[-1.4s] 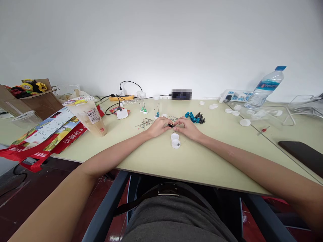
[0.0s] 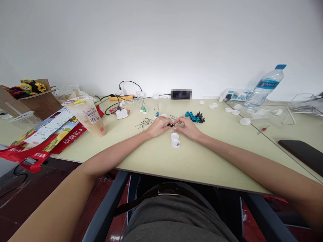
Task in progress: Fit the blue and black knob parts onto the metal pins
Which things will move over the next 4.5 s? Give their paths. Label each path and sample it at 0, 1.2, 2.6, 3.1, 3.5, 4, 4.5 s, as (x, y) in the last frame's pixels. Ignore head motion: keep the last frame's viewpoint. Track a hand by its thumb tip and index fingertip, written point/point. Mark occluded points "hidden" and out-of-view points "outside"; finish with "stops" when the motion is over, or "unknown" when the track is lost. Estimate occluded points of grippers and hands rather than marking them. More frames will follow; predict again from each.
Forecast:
right hand: (174, 127)/(174, 125) (174, 127)/(174, 125) (173, 127)/(173, 126) (177, 120)/(176, 123) stops

